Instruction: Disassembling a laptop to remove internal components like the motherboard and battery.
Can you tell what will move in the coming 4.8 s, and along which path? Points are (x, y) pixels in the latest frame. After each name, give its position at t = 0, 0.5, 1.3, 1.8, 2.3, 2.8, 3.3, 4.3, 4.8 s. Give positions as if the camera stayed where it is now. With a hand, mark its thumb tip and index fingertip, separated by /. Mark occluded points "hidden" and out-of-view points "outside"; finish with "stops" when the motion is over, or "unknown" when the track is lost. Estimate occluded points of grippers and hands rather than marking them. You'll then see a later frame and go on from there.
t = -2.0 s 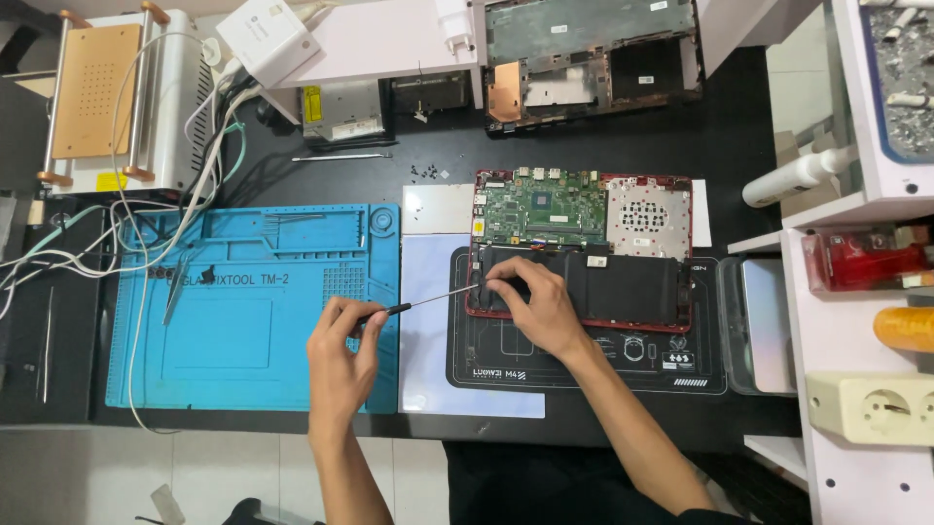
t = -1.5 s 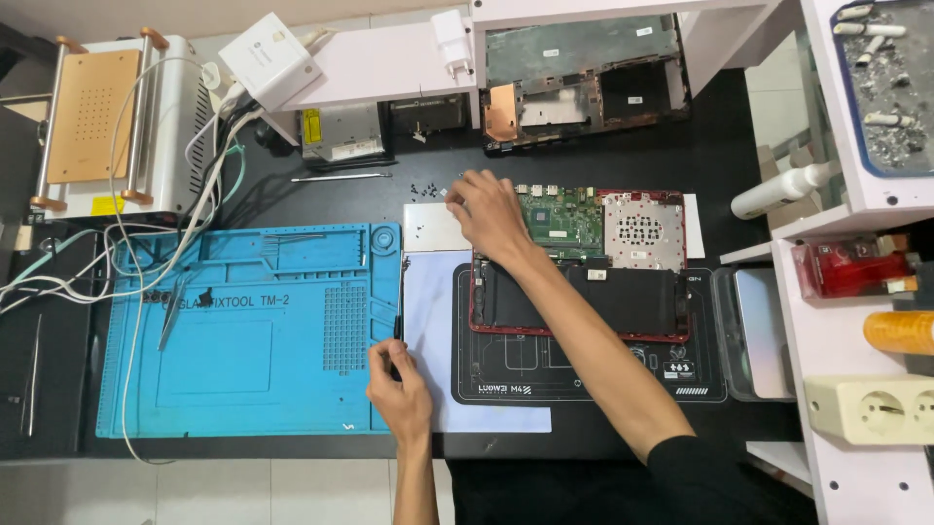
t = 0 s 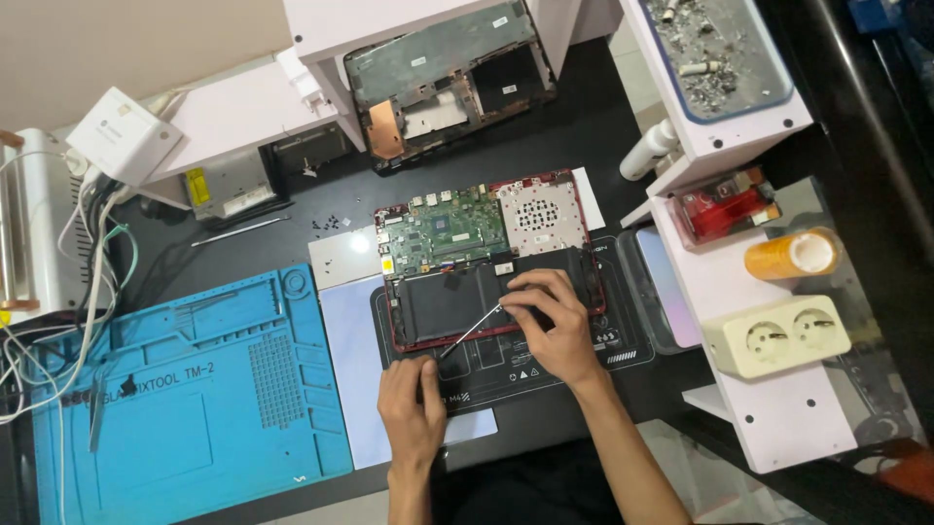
black-handled screwdriver: (451, 347) (445, 323) (512, 246) (558, 239) (605, 230) (601, 223) (592, 225) stops
left hand: (428, 363)/(432, 365) (425, 345)/(422, 338) (512, 244)/(519, 240) (566, 250)/(566, 237) (611, 244)/(593, 230) (621, 229)/(595, 222) (624, 239)/(591, 241) (580, 202)/(589, 232) (616, 229)/(593, 230)
right hand: (510, 306)/(506, 299) (556, 294)/(582, 251) (531, 320)/(581, 252) (533, 319)/(582, 252) (534, 322)/(580, 258) (535, 322)/(581, 257) (534, 322)/(578, 256) (535, 319)/(582, 255) (535, 321)/(575, 257)

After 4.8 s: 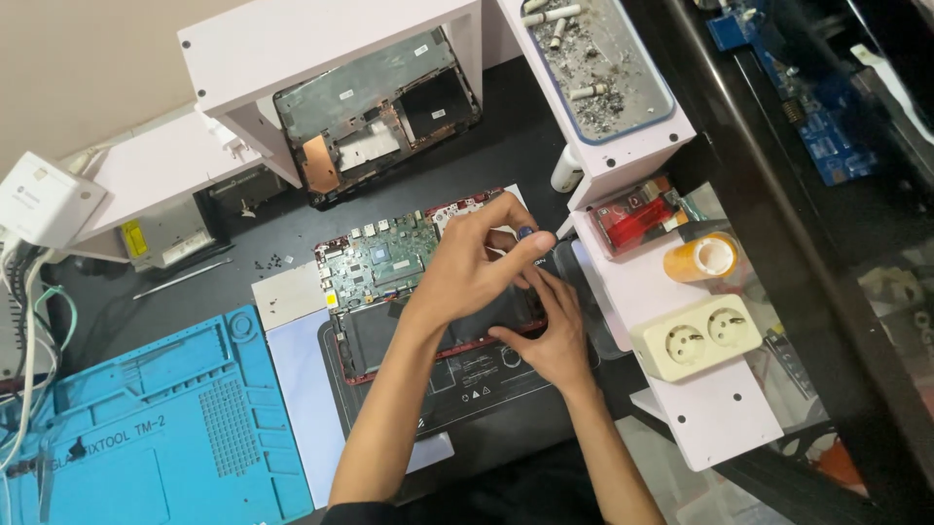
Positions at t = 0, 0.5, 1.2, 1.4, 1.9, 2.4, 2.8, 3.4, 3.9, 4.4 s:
black-handled screwdriver: (524, 236) (528, 238) (528, 244) (530, 242) (531, 249) (528, 257) (526, 264) (518, 263) (504, 257) hidden
left hand: (548, 240)/(530, 240) (544, 242)/(531, 236) (534, 238)/(549, 237) (546, 248)/(533, 234) (551, 250)/(545, 243) (541, 246)/(550, 254) (551, 268)/(534, 259) (541, 266)/(521, 254) (525, 263)/(512, 249) (545, 236)/(507, 232)
right hand: (494, 329)/(527, 264) (496, 329)/(534, 263) (496, 325)/(529, 264) (495, 326)/(531, 263) (496, 324)/(531, 261) (499, 324)/(535, 263) (499, 324)/(533, 265) (500, 324)/(532, 263) (503, 322)/(540, 261) (525, 295)/(538, 261)

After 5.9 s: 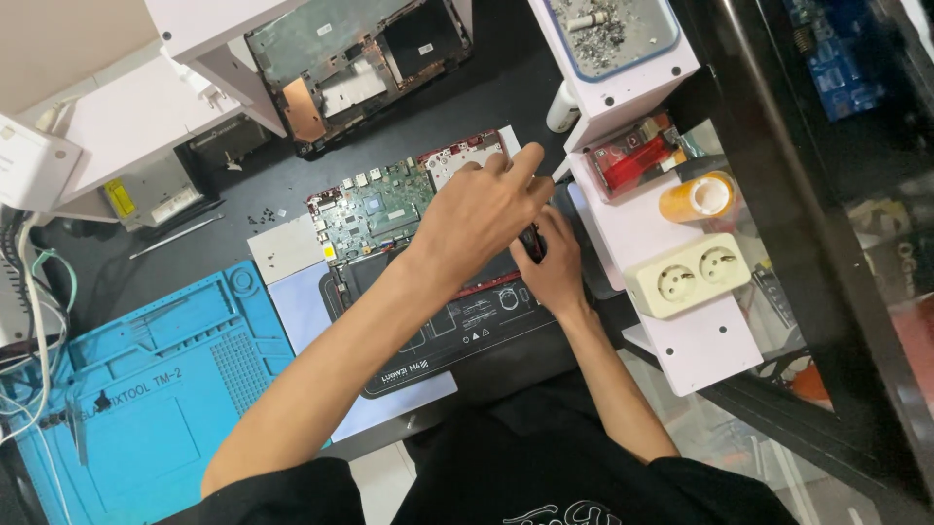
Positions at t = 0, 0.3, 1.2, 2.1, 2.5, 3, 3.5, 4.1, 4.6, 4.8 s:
black-handled screwdriver: hidden (462, 199) (357, 337) (274, 362) (281, 359) (280, 353) (286, 358) stops
flat black laptop battery: (474, 273) (474, 273) (474, 273) (404, 279) (405, 276) (408, 274) (428, 282) (397, 146) (359, 67) (359, 66)
left hand: (519, 203)/(518, 195) (457, 192)/(437, 187) (373, 337)/(369, 339) (294, 383)/(291, 387) (303, 378)/(297, 385) (314, 353)/(289, 347) (357, 305)/(353, 290) (312, 187)/(306, 182) (314, 141)/(287, 123) (316, 138)/(292, 121)
right hand: (515, 240)/(528, 209) (515, 239)/(523, 208) (466, 303)/(457, 292) (473, 304)/(464, 220) (474, 300)/(465, 216) (479, 296)/(468, 221) (488, 309)/(484, 230) (478, 143)/(498, 110) (435, 53)/(448, 18) (430, 49)/(444, 16)

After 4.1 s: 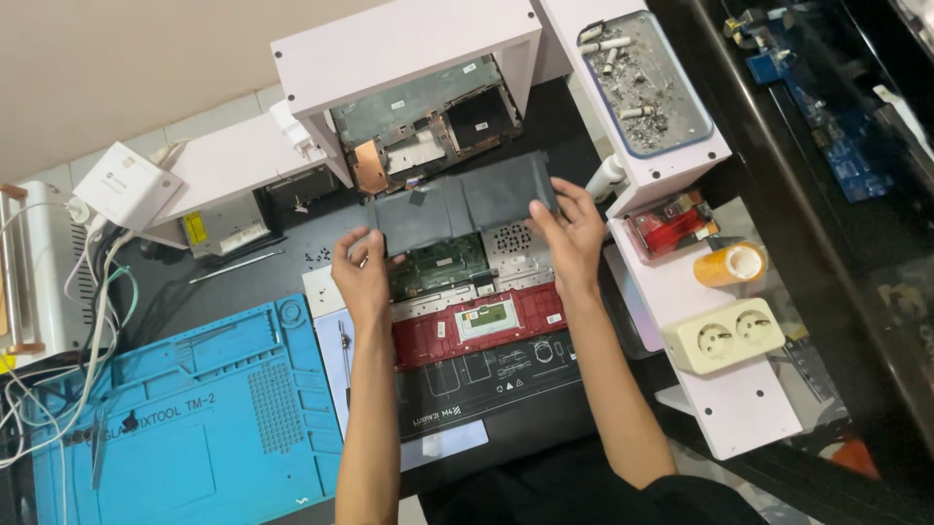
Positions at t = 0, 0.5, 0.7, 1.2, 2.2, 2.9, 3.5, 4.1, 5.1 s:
black-handled screwdriver: (347, 373) (347, 373) (347, 373) (347, 373) (347, 373) hidden hidden hidden (339, 351)
flat black laptop battery: (461, 204) (429, 138) stops
left hand: (376, 234)/(368, 229) (376, 195)/(354, 178) (378, 193)/(358, 176) (361, 203)/(355, 178) (370, 300)/(359, 279) (382, 256)/(380, 244) (368, 244)/(366, 234) (356, 281)/(353, 271) (349, 348)/(336, 357)
right hand: (532, 209)/(549, 183) (496, 133)/(508, 107) (489, 130)/(503, 105) (487, 169)/(500, 132) (478, 266)/(490, 229) (465, 274)/(477, 235) (466, 274)/(477, 234) (470, 272)/(480, 228) (483, 266)/(483, 232)

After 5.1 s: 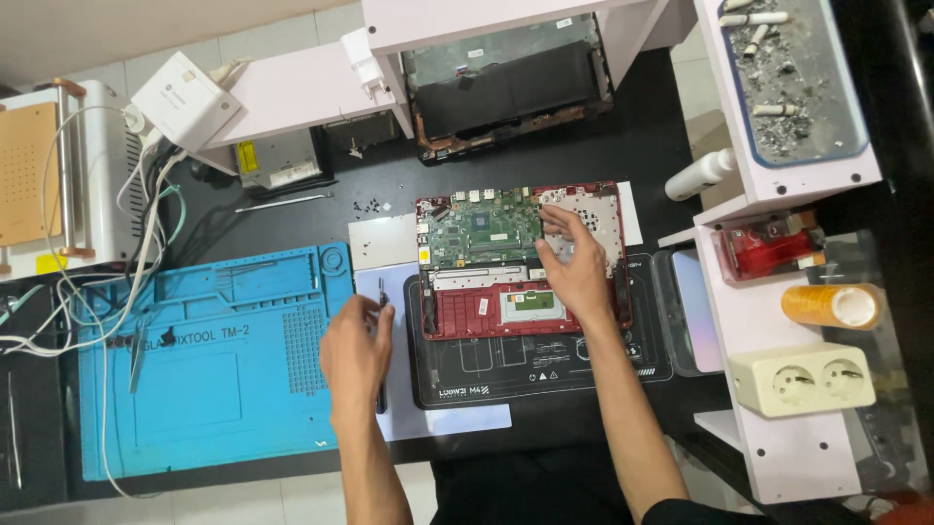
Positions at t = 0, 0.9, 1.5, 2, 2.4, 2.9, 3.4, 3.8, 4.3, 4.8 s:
black-handled screwdriver: (382, 314) (349, 263) (367, 229) (373, 219) (375, 217) (375, 216) (383, 210) (389, 201) stops
left hand: (389, 308)/(375, 314) (341, 272)/(336, 266) (358, 235)/(355, 233) (365, 225)/(364, 224) (366, 222)/(365, 221) (367, 220)/(364, 219) (371, 216)/(374, 216) (389, 194)/(361, 191) (390, 196)/(375, 185) (391, 196)/(372, 185)

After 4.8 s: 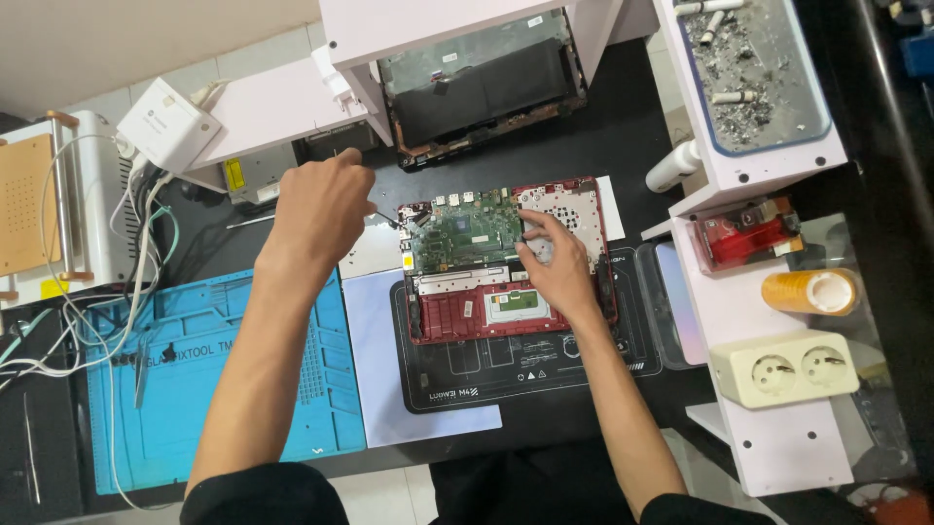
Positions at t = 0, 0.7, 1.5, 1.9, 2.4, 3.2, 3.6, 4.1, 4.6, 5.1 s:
black-handled screwdriver: (374, 210) (370, 216) (348, 227) (285, 227) (239, 239) (215, 276) (277, 326) (339, 351) (345, 379) (345, 379)
left hand: (372, 208)/(353, 198) (356, 207)/(361, 198) (342, 223)/(345, 217) (304, 224)/(284, 233) (262, 238)/(249, 253) (244, 276)/(236, 290) (301, 343)/(304, 349) (366, 371)/(357, 379) (410, 299)/(389, 278) (415, 278)/(410, 261)
right hand: (520, 247)/(522, 213) (521, 245)/(522, 214) (454, 228)/(450, 201) (391, 226)/(389, 215) (359, 229)/(357, 221) (360, 232)/(358, 227) (421, 219)/(412, 206) (533, 248)/(539, 220) (531, 244)/(539, 212) (529, 255)/(530, 215)

